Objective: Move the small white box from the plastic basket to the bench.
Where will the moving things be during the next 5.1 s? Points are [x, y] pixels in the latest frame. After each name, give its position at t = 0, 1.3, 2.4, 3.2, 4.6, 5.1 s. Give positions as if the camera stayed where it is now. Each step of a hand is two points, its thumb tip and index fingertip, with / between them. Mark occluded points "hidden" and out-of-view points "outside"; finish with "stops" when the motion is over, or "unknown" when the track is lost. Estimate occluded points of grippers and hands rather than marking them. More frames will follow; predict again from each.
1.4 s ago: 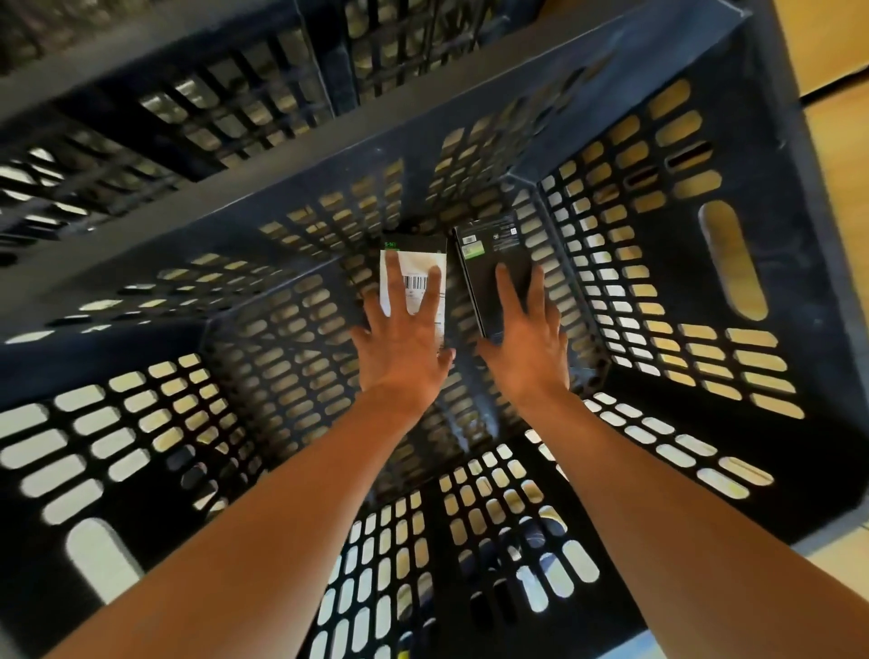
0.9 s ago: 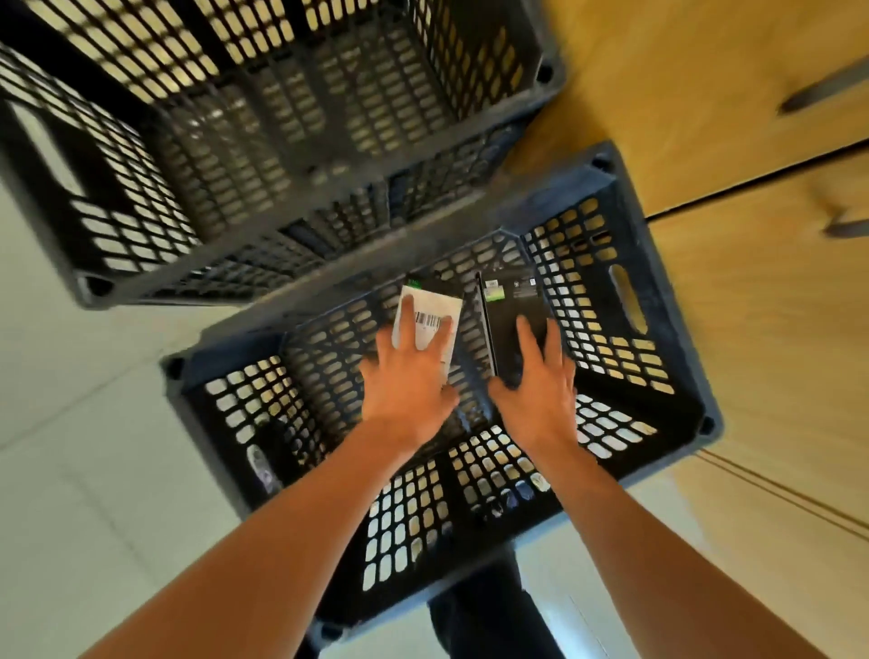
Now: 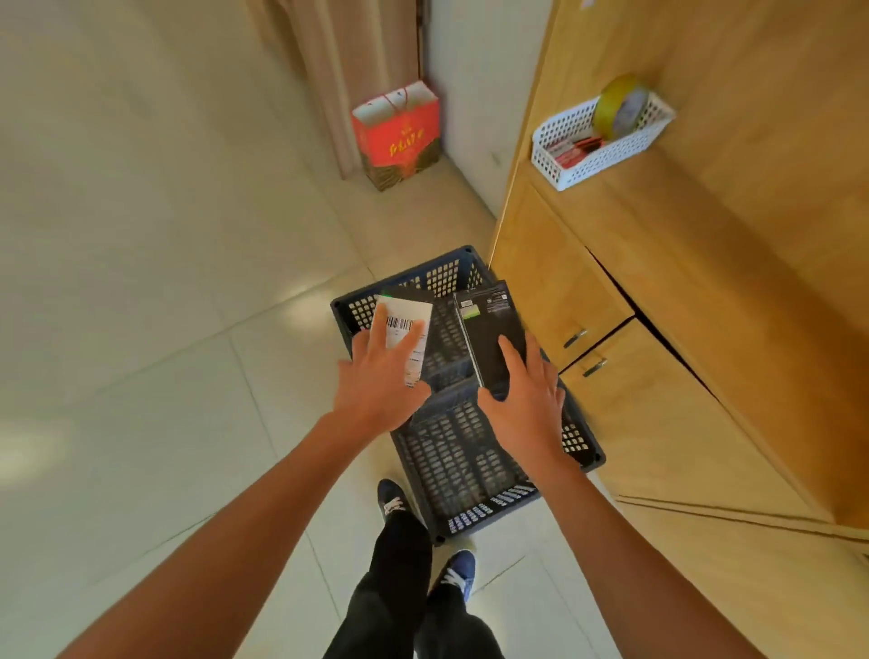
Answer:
slim black box with white shipping label: [402, 340] outside outside outside outside outside
slim black box with green sticker and white label: [492, 337] [26, 22] outside outside outside outside
left hand: [426, 382]/[415, 320] outside outside outside outside outside
right hand: [481, 386]/[505, 339] [23, 80]/[48, 20] outside outside outside outside

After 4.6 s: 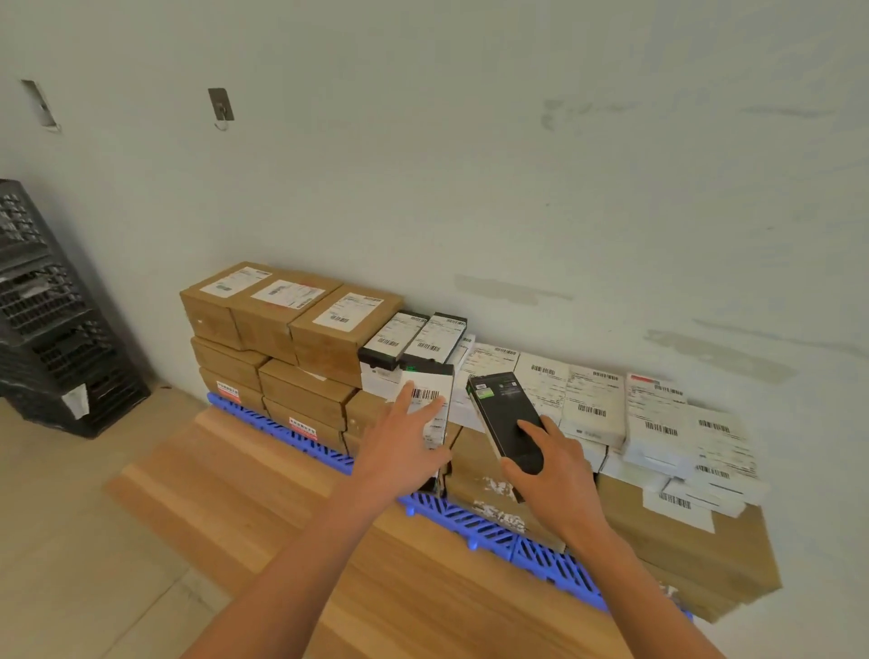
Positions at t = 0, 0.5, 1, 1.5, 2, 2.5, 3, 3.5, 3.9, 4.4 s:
slim black box with white shipping label: [422, 419] [466, 353] [487, 354] [481, 360] stops
slim black box with green sticker and white label: [511, 424] [530, 384] [549, 376] [544, 372] [544, 340] [541, 349] [535, 366] [530, 374] [525, 368] [520, 368]
left hand: [446, 447]/[442, 394] [483, 385]/[492, 344] [506, 381]/[509, 348] [500, 376]/[494, 362] [525, 346]/[531, 327] [534, 353]/[544, 334] [521, 387]/[534, 372] [514, 380]/[523, 370] [494, 378]/[497, 367] [490, 379]/[496, 364]
right hand: [504, 457]/[521, 419] [516, 408]/[542, 384] [536, 396]/[562, 376] [533, 391]/[557, 371] [537, 360]/[553, 340] [547, 364]/[560, 330] [548, 387]/[551, 358] [511, 402]/[524, 372] [514, 395]/[523, 373] [513, 393]/[522, 373]

